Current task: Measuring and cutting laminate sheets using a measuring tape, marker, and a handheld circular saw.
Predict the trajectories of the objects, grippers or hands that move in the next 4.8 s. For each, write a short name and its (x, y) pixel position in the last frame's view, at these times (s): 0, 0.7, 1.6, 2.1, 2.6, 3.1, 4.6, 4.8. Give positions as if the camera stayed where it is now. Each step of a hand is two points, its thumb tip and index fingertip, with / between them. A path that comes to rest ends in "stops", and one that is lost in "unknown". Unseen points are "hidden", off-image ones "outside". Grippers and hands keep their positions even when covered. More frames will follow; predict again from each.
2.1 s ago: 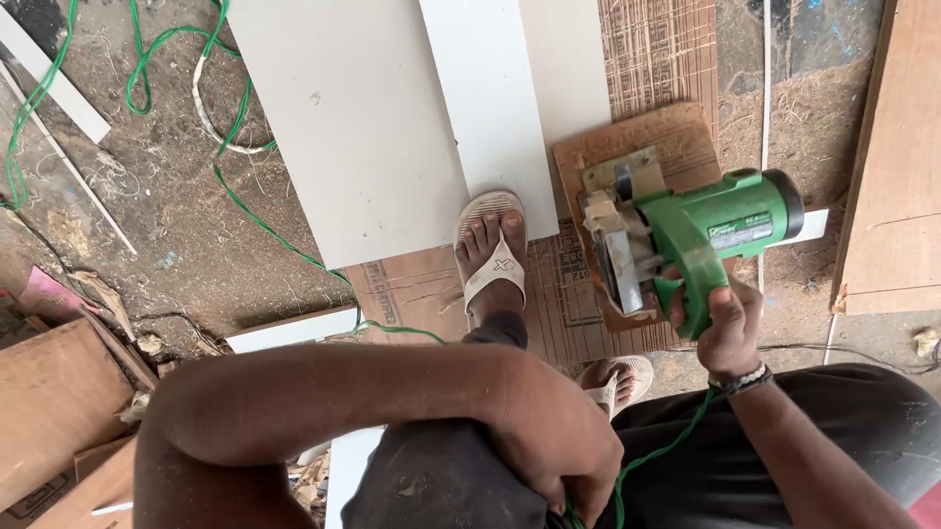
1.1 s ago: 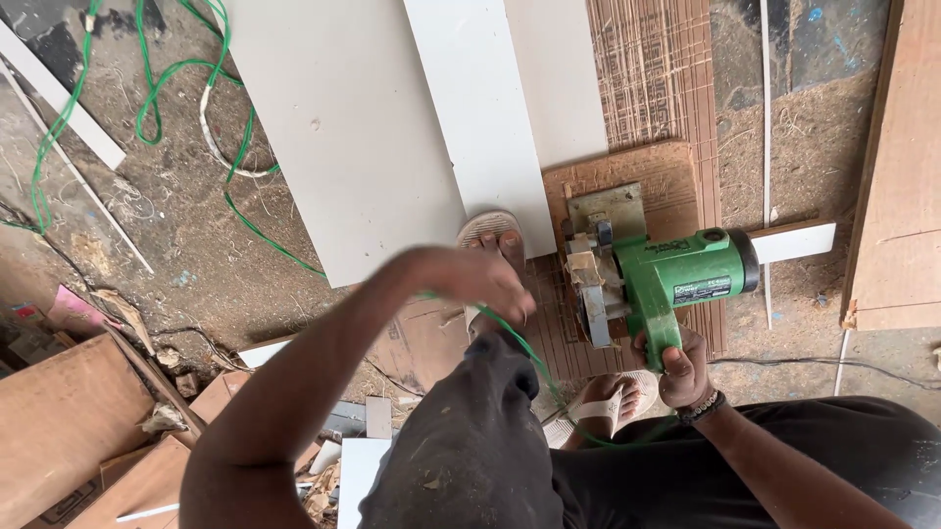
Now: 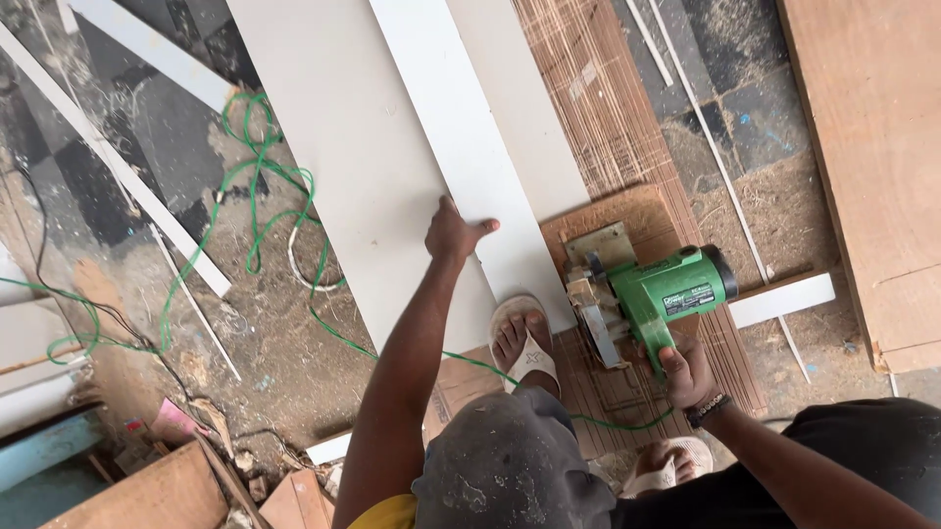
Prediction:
green handheld circular saw: (644, 294) (624, 258) (599, 194) (597, 176) (591, 171) (588, 171) outside outside
green twisted power cord: (316, 314) (316, 314) (316, 314) (316, 314) (338, 330) (304, 224) (268, 175) (268, 175)
left hand: (499, 222)/(456, 205) (499, 227)/(455, 210) (502, 228)/(456, 208) (505, 233)/(457, 214) (573, 412)/(575, 403) (367, 293)/(360, 291) (430, 55)/(401, 29) (428, 52)/(399, 25)
right hand: (667, 349)/(644, 352) (643, 305)/(624, 318) (616, 222)/(598, 245) (614, 206)/(595, 230) (610, 204)/(592, 229) (606, 203)/(587, 229) (530, 15)/(524, 69) outside/(514, 36)

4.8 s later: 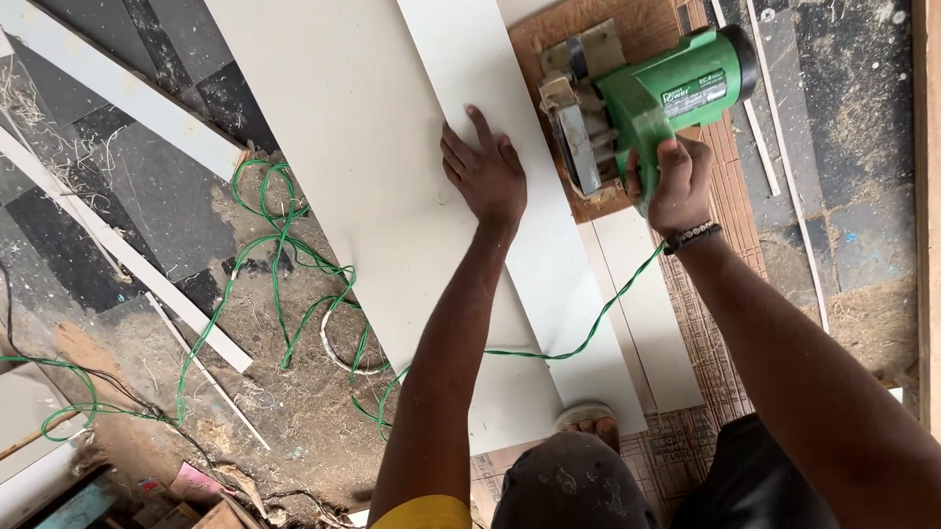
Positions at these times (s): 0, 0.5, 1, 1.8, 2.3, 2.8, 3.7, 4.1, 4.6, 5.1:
green handheld circular saw: (640, 100) (606, 46) outside outside outside outside outside outside outside (126, 208)
green twisted power cord: (301, 250) (301, 250) (301, 250) (301, 250) (301, 250) (301, 250) (280, 269) (182, 233) (57, 322) (126, 313)
left hand: (502, 136)/(470, 106) (452, 11)/outside outside outside outside outside (632, 21)/(648, 155) (193, 293)/(215, 308) (87, 359)/(116, 359) (150, 361)/(188, 353)
right hand: (673, 136)/(637, 165) (667, 85)/(631, 120) outside outside outside unknown

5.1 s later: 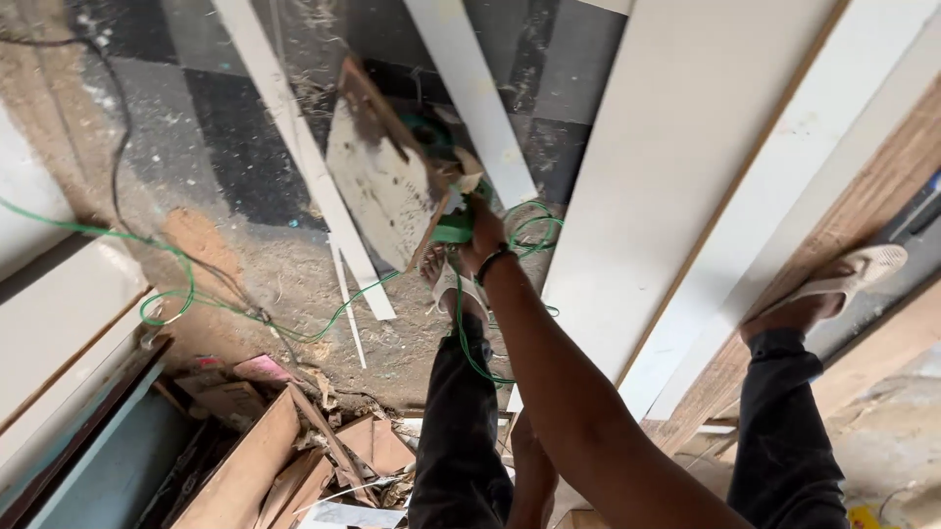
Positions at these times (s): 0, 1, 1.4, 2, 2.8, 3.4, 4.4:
green handheld circular saw: (412, 169) (437, 172) (437, 172) (437, 172) (437, 172) hidden hidden
large off-white laminate sheet: (676, 176) (706, 160) outside hidden hidden outside outside
long white guide plank: (779, 191) (765, 164) (812, 201) (772, 105) (772, 105) hidden hidden
green twisted power cord: (463, 323) outside outside outside outside hidden hidden
left hand: (553, 410)/(559, 400) (627, 126)/(590, 136) (736, 298)/(703, 303) unknown
right hand: (476, 195)/(466, 200) (733, 191)/(833, 164) (833, 227)/(902, 199) outside/(935, 467) outside outside outside

